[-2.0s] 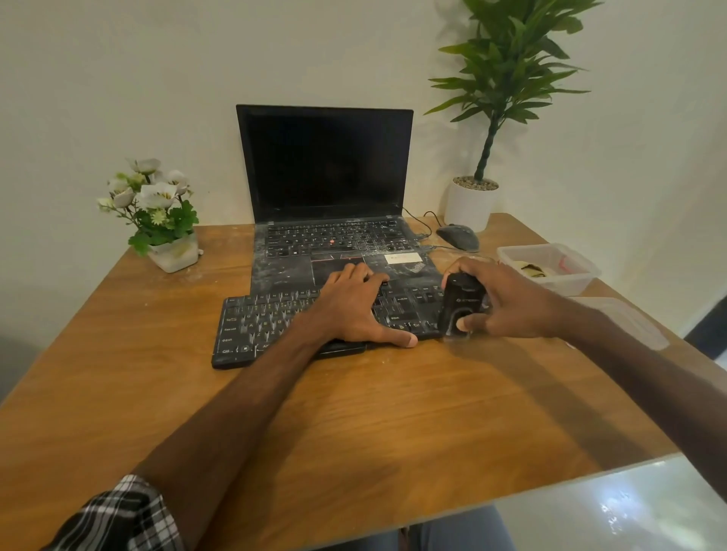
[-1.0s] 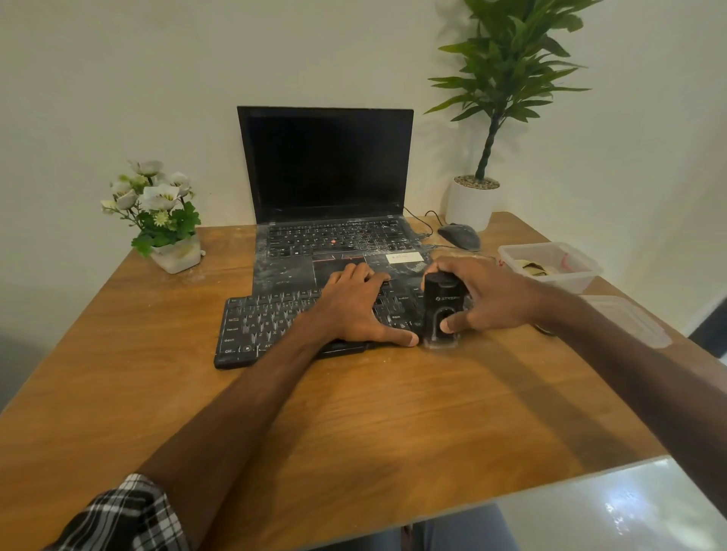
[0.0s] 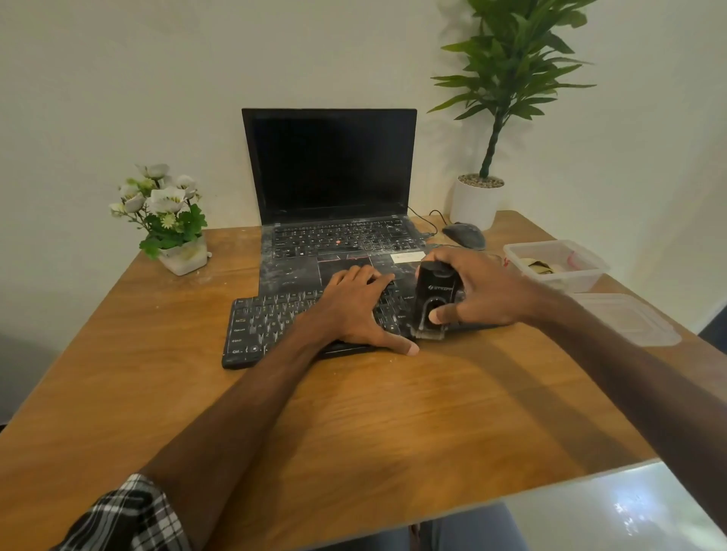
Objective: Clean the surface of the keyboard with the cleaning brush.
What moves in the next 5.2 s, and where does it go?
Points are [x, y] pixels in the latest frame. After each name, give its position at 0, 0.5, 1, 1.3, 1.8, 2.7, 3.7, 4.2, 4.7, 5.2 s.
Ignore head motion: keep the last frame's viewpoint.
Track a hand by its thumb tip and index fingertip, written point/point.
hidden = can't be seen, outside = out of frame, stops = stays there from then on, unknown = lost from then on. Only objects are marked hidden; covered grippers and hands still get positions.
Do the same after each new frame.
black cleaning brush: [436, 298] [403, 287] [422, 286] [426, 296] [397, 302] [339, 316] [281, 333] [306, 325] [298, 325] [372, 328]
left hand: [411, 349]/[392, 272] [339, 361]/[320, 282] [332, 364]/[313, 281] [283, 370]/[269, 288] [282, 369]/[267, 288] [282, 370]/[265, 290] [278, 369]/[263, 291] [281, 369]/[264, 288] [281, 369]/[264, 288] [226, 378]/[226, 298]
right hand: [431, 318]/[422, 275] [393, 305]/[395, 266] [411, 304]/[417, 260] [411, 312]/[427, 268] [385, 318]/[399, 278] [328, 338]/[337, 290] [278, 358]/[272, 311] [297, 347]/[304, 301] [284, 343]/[300, 299] [358, 349]/[369, 311]

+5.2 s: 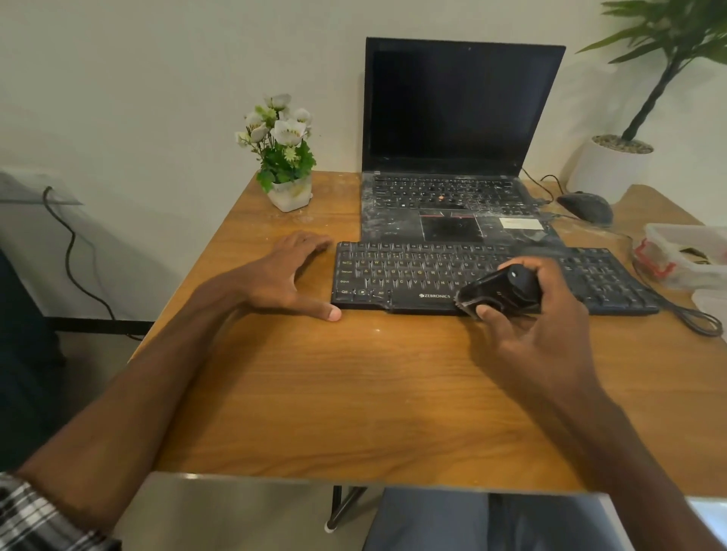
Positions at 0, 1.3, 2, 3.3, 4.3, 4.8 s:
black cleaning brush: [500, 291] [399, 274] [368, 264] [341, 270] [391, 275] [407, 268]
right hand: [478, 310]/[501, 272] [382, 295]/[400, 250] [355, 283]/[368, 240] [333, 294]/[330, 247] [382, 301]/[376, 253] [398, 292]/[399, 241]

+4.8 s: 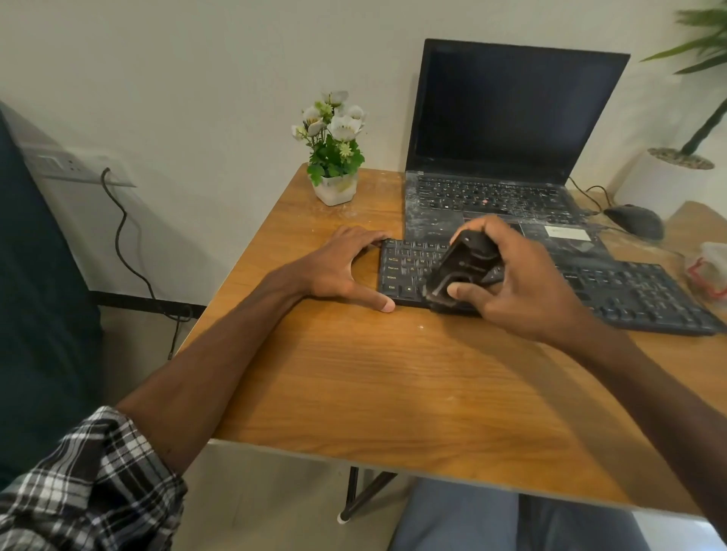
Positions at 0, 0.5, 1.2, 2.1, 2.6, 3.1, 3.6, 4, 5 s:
black cleaning brush: [461, 268] [471, 266] [448, 285] [487, 288] [579, 278] [585, 331] [663, 315] [650, 317] [717, 329]
left hand: [388, 305]/[388, 235] [388, 304]/[388, 234] [388, 305]/[387, 235] [389, 308]/[391, 234] [403, 307]/[393, 230] [466, 291]/[444, 231] [548, 270]/[539, 247] [545, 280]/[537, 267] [558, 296]/[553, 286]
right hand: [450, 291]/[456, 241] [454, 293]/[466, 241] [436, 310]/[440, 259] [469, 307]/[479, 257] [541, 291]/[576, 254] [558, 315]/[560, 306] [657, 295]/[626, 282] [642, 310]/[609, 283] [703, 322]/[708, 293]

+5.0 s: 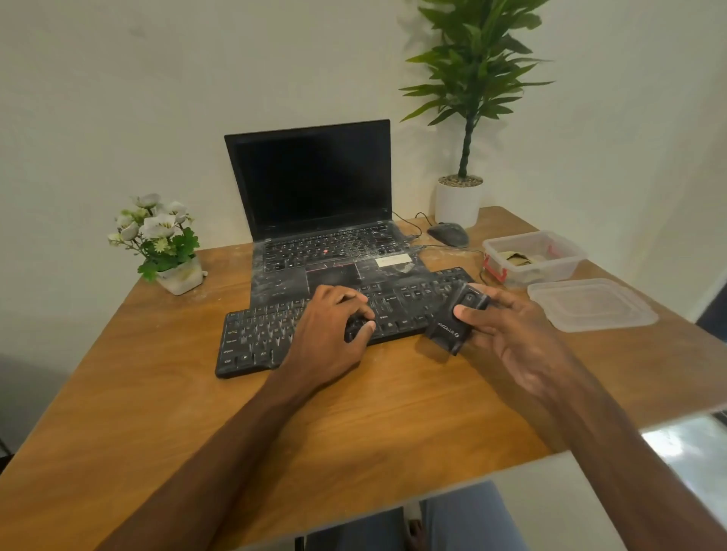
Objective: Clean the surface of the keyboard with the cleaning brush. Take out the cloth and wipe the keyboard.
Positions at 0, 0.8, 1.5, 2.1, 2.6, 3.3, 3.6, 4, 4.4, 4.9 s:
black cleaning brush: [457, 318] [613, 339] [607, 343] stops
yellow cleaning cloth: [516, 259] [516, 259] [516, 259] [522, 240] [435, 300] [422, 335] [425, 332] [424, 329] [393, 335] [397, 336]
left hand: [374, 322]/[371, 314] [425, 320]/[422, 312] [447, 312]/[443, 303] [446, 314]/[440, 301] [423, 293]/[418, 276] [404, 307]/[408, 304] [423, 344]/[414, 299] [398, 317]/[401, 289] [387, 293]/[392, 283] [401, 309]/[399, 290]
right hand: [458, 313]/[465, 287] [612, 323]/[625, 320] [530, 262]/[540, 246] [522, 234]/[524, 223] [428, 297]/[435, 274] [439, 312]/[422, 306] [446, 307]/[431, 312] [478, 317]/[465, 307] [416, 320]/[412, 302] [410, 308]/[401, 296]

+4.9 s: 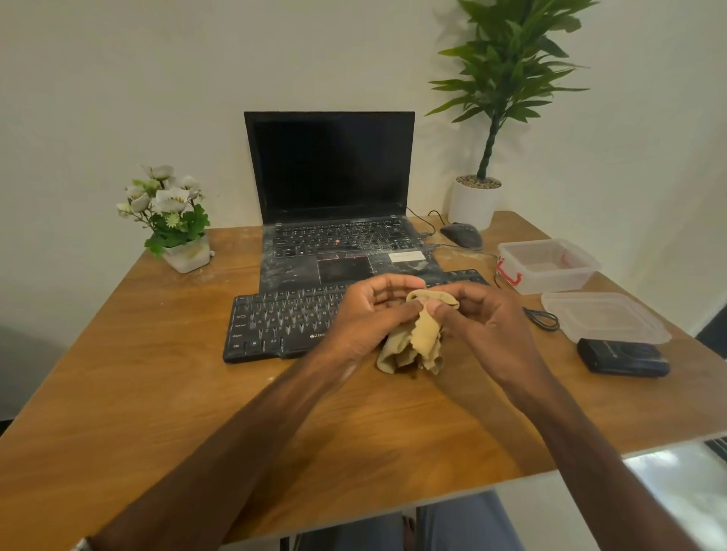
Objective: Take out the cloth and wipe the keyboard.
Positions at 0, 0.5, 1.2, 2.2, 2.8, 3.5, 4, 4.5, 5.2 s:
yellow cleaning cloth: [417, 333] [423, 326] [403, 311] [403, 303] [408, 302] [426, 329] [425, 332] [440, 318] [362, 297]
left hand: [422, 307]/[420, 287] [403, 293]/[409, 290] [397, 285]/[396, 285] [396, 290]/[405, 280] [411, 291]/[410, 288] [401, 288]/[404, 315] [405, 299]/[398, 319] [396, 303]/[399, 276] [332, 259]/[341, 243]
right hand: [433, 306]/[425, 293] [469, 296]/[440, 290] [453, 295]/[464, 276] [410, 305]/[406, 293] [393, 333]/[377, 328] [439, 289]/[427, 289] [438, 309]/[425, 303] [459, 296]/[462, 288] [362, 284]/[359, 272]

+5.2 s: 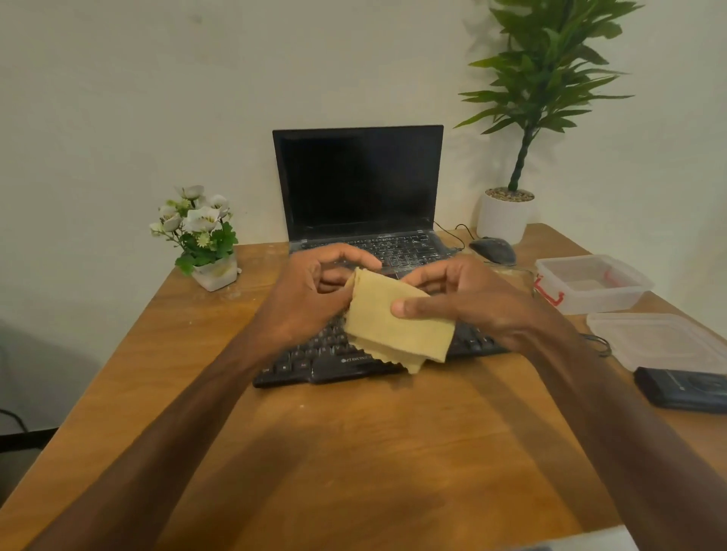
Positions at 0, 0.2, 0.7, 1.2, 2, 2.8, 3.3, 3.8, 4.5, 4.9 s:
yellow cleaning cloth: [398, 322] [356, 297] [310, 269] [296, 283] [309, 278] [293, 306] [275, 314] [273, 320] [264, 319] [310, 309]
left hand: [366, 281]/[375, 264] [322, 260]/[322, 243] [305, 357]/[278, 282] [298, 392]/[265, 286] [301, 390]/[270, 290] [300, 390]/[269, 293] [299, 388]/[257, 286] [297, 389]/[244, 278] [296, 391]/[248, 276] [296, 387]/[254, 279]
right hand: [400, 308]/[394, 294] [358, 293]/[354, 284] [316, 270]/[302, 251] [298, 278]/[294, 264] [308, 294]/[297, 265] [314, 314]/[283, 293] [267, 335]/[250, 306] [285, 322]/[248, 312] [276, 323]/[244, 320] [322, 310]/[294, 312]

